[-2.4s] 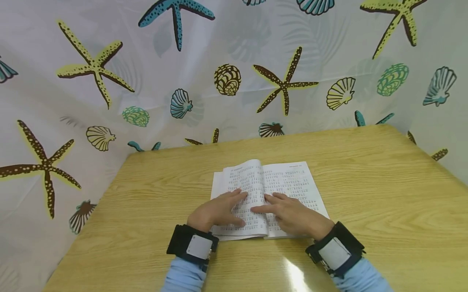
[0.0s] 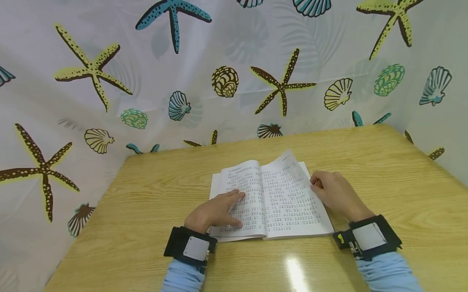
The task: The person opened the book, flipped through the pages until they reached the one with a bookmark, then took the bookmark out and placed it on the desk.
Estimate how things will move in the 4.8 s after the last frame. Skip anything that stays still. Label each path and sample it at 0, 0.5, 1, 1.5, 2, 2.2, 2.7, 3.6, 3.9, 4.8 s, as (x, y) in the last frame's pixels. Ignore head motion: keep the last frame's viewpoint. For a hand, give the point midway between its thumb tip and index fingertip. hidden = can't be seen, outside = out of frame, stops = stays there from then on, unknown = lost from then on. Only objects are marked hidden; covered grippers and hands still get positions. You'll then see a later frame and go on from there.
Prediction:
right hand: (307, 184) (257, 214) (256, 217) (256, 217) (281, 204) (297, 199) (307, 196) (309, 197) (308, 200) (289, 180)

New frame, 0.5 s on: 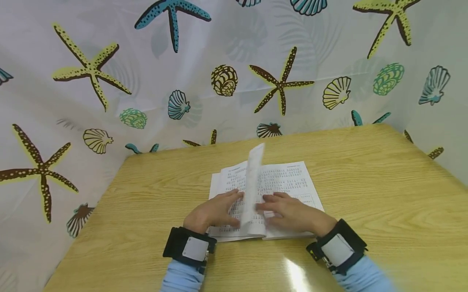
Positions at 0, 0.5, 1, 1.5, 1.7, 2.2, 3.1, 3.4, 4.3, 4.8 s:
right hand: (258, 212) (257, 215) (258, 215) (282, 202) (298, 196) (307, 193) (309, 194) (309, 197) (289, 177) (257, 203)

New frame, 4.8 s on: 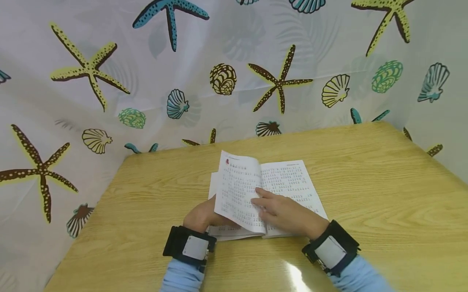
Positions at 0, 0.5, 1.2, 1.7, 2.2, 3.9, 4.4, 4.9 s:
right hand: (257, 201) (256, 208) (258, 207) (287, 194) (306, 186) (262, 202) (256, 213) (255, 213)

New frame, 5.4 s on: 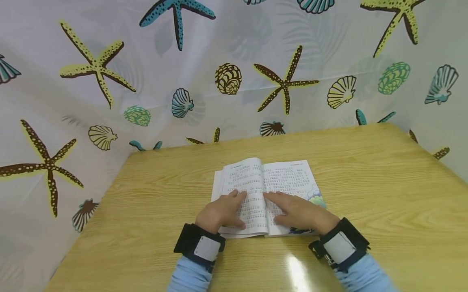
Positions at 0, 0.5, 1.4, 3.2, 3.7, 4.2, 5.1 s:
right hand: (268, 205) (306, 191) (310, 191) (265, 210) (263, 213) (263, 213) (301, 193)

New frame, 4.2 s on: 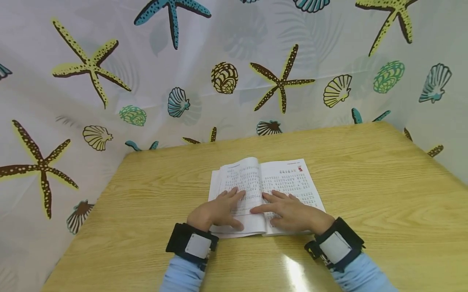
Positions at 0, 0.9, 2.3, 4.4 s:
right hand: (261, 212) (297, 192) (309, 184) (266, 208)

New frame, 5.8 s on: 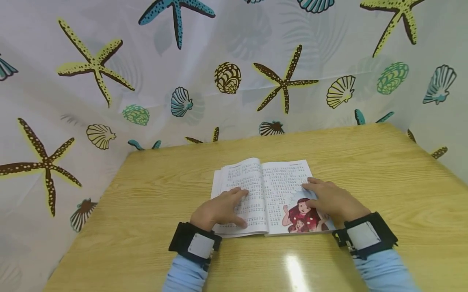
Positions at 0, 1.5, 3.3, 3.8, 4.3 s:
right hand: (300, 194) (309, 180) (263, 210) (263, 209) (266, 203)

